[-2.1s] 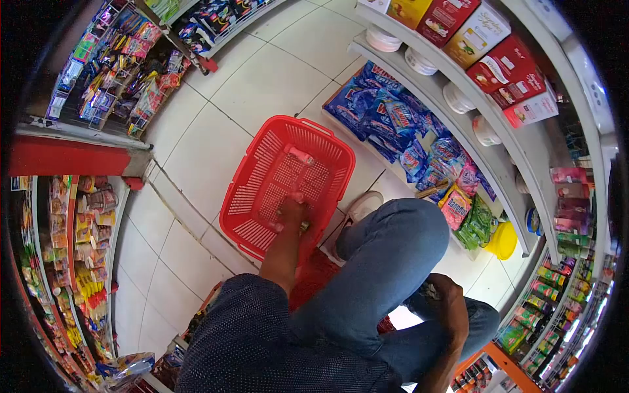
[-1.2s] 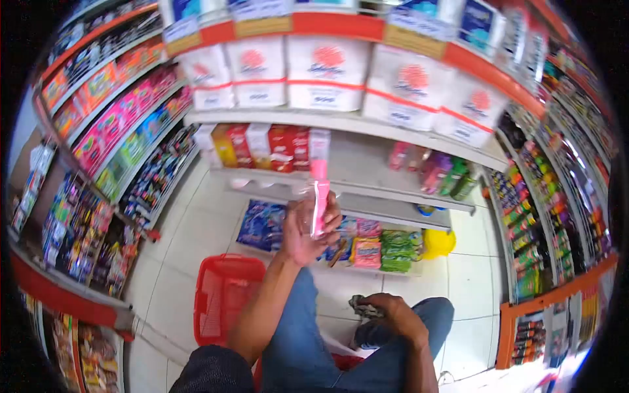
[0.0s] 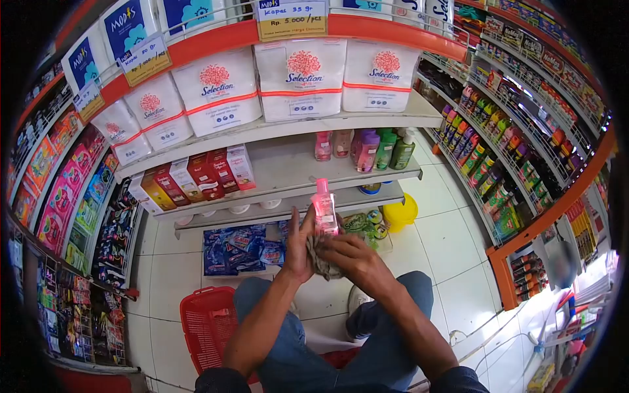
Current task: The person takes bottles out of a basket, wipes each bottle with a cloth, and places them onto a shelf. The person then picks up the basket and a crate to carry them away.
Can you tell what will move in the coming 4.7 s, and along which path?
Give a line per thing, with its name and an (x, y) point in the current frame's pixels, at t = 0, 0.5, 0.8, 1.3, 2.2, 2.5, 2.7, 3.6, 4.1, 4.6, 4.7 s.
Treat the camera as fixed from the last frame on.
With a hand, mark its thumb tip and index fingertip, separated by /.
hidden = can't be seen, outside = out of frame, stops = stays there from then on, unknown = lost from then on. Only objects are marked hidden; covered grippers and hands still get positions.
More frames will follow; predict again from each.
pink bottle with narrow cap: (324, 210) (330, 202) (330, 214) (328, 202) (330, 217) (328, 211) (330, 213) (338, 219) (327, 216) (312, 218) (323, 228)
grey patterned cloth: (326, 256) (325, 223) (330, 262) (331, 223) (341, 216) (344, 231) (360, 246) (380, 199) (348, 222) (360, 217) (333, 210)
left hand: (294, 209)/(327, 204) (293, 210)/(333, 205) (295, 211)/(334, 209) (296, 210)/(331, 205) (329, 223)/(334, 206) (332, 227)/(324, 207) (323, 221)/(322, 207) (334, 228)/(333, 207) (318, 223)/(321, 208) (300, 217)/(322, 204) (305, 216)/(325, 206)
right hand: (342, 263)/(324, 247) (341, 234)/(327, 210) (341, 271)/(323, 254) (346, 238)/(331, 209) (345, 241)/(346, 197) (348, 253)/(351, 214) (362, 260)/(357, 229) (377, 176)/(368, 184) (339, 233)/(346, 213) (345, 234)/(350, 206) (337, 228)/(338, 199)

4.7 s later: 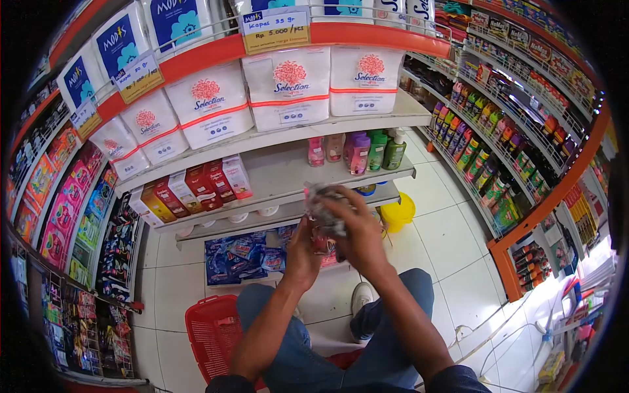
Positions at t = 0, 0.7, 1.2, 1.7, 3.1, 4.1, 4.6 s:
pink bottle with narrow cap: (318, 231) (322, 228) (309, 214) (308, 217) (302, 222) stops
grey patterned cloth: (326, 213) (335, 208) (329, 258) (319, 269) (320, 271) (337, 249) (310, 270)
left hand: (301, 221)/(319, 210) (306, 223)/(325, 215) (294, 219)/(316, 211) (293, 218)/(316, 215) (291, 221)/(304, 214) (303, 225)/(314, 216) (289, 221)/(311, 213)
right hand: (331, 230)/(331, 201) (339, 228)/(333, 194) (338, 266)/(317, 247) (332, 272)/(311, 257) (334, 278)/(313, 258) (339, 262)/(325, 233) (321, 275)/(303, 258)

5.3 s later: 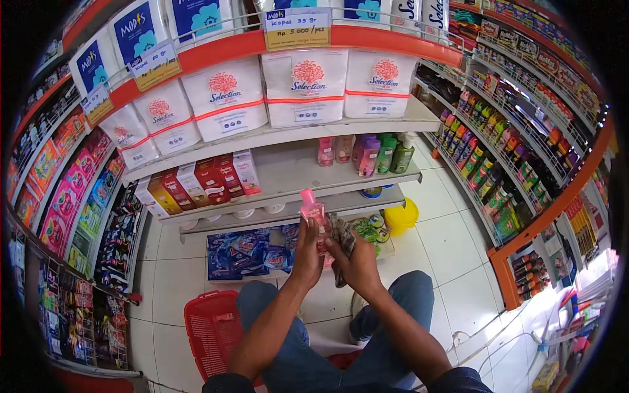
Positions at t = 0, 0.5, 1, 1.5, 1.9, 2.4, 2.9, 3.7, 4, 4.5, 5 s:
pink bottle with narrow cap: (313, 218) (334, 228) (351, 235) (331, 177) (331, 163) (330, 162) stops
grey patterned cloth: (341, 241) (362, 255) (371, 221) (397, 233) (397, 233) (392, 236) (391, 236) (392, 244) (356, 255) (323, 265) (326, 268)
left hand: (310, 220)/(317, 210) (337, 231)/(330, 213) (351, 242)/(346, 226) (331, 180)/(321, 172) (332, 166)/(323, 158) (327, 180)/(321, 169) (328, 176)/(323, 167) (231, 258)/(233, 252) (224, 347)/(224, 347) (250, 356)/(244, 356) (234, 313)/(226, 321)
right hand: (328, 246)/(333, 235) (359, 243)/(356, 235) (363, 225)/(365, 212) (400, 212)/(392, 214) (393, 215)/(388, 218) (390, 219)/(387, 220) (387, 221)/(386, 218) (388, 224)/(384, 225) (346, 238)/(344, 241) (312, 256)/(314, 255) (317, 260)/(317, 261)

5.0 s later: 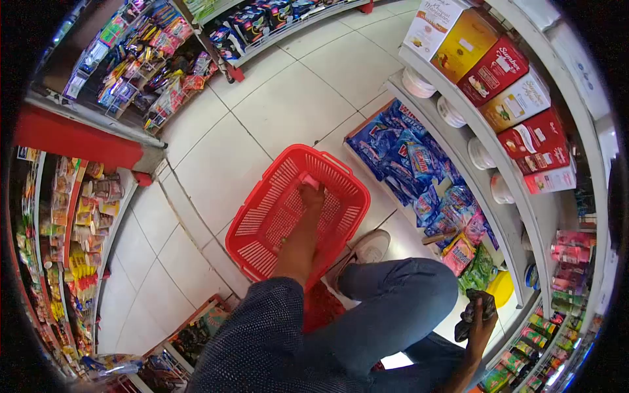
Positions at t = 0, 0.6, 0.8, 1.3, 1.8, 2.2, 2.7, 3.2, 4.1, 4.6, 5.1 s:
pink bottle with wide cap: (311, 182) (303, 193) (318, 221) (546, 327) (571, 344) hidden hidden hidden (553, 373) (564, 361) (563, 359)
grey patterned cloth: (475, 312) (472, 313) (475, 323) (503, 356) (516, 363) hidden hidden (535, 391) hidden (527, 387) (557, 373)
left hand: (323, 185)/(306, 181) (312, 198)/(311, 202) (319, 206)/(324, 211) (537, 294)/(543, 286) (583, 316)/(574, 320) (577, 340)/(574, 335) (576, 341)/(572, 338) (582, 319)/(575, 337) (580, 322)/(569, 342) (582, 319)/(570, 336) (576, 325)/(571, 328)
right hand: (479, 299)/(476, 295) (474, 299)/(471, 295) (480, 310)/(480, 302) (510, 348)/(522, 338) (533, 360)/(531, 347) unknown

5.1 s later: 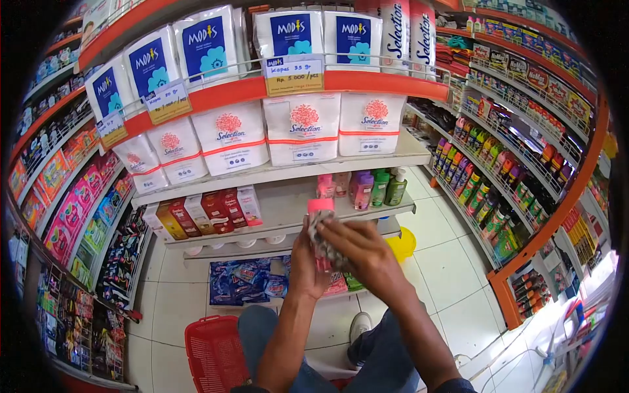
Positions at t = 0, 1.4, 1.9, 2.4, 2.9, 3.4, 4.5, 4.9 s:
pink bottle with wide cap: (321, 234) (315, 228) (315, 233) (303, 232) (319, 246) (311, 234) (330, 243) (323, 236)
grey patterned cloth: (328, 241) (328, 251) (363, 249) (327, 285) (322, 224) (327, 288) (339, 231) (350, 289)
left hand: (300, 221)/(322, 218) (294, 219)/(315, 218) (296, 218)/(313, 225) (283, 220)/(298, 222) (295, 219)/(316, 213) (291, 215)/(322, 208) (311, 219)/(332, 223) (308, 221)/(327, 231)
right hand: (343, 261)/(324, 229) (339, 266)/(326, 232) (359, 256)/(357, 223) (335, 298)/(320, 269) (329, 232)/(323, 201) (336, 298)/(316, 272) (352, 251)/(335, 221) (356, 294)/(336, 269)

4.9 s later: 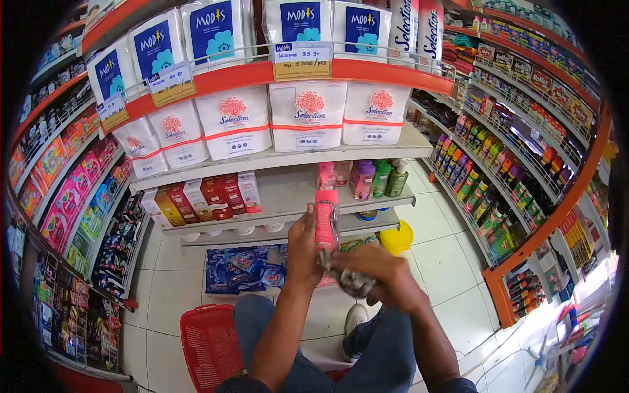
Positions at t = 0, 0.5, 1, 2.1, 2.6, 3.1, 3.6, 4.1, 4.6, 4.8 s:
pink bottle with wide cap: (326, 223) (328, 222) (336, 232) (320, 222) (341, 234) (324, 229) (320, 208) (330, 192) stops
grey patterned cloth: (352, 277) (336, 258) (366, 223) (324, 252) (366, 214) (344, 296) (342, 317) stops
left hand: (311, 207)/(330, 218) (309, 210)/(329, 217) (322, 209)/(337, 215) (306, 209)/(334, 203) (324, 209)/(346, 212) (311, 213)/(326, 214) (320, 201)/(317, 196) (333, 192)/(326, 181) (331, 202)/(325, 192) (332, 202)/(325, 191)
right hand: (358, 282)/(339, 255) (346, 272)/(328, 246) (365, 245)/(356, 210) (337, 265)/(318, 237) (367, 240)/(360, 202) (351, 303)/(335, 283) (348, 324)/(334, 310) (353, 322)/(336, 309) stops

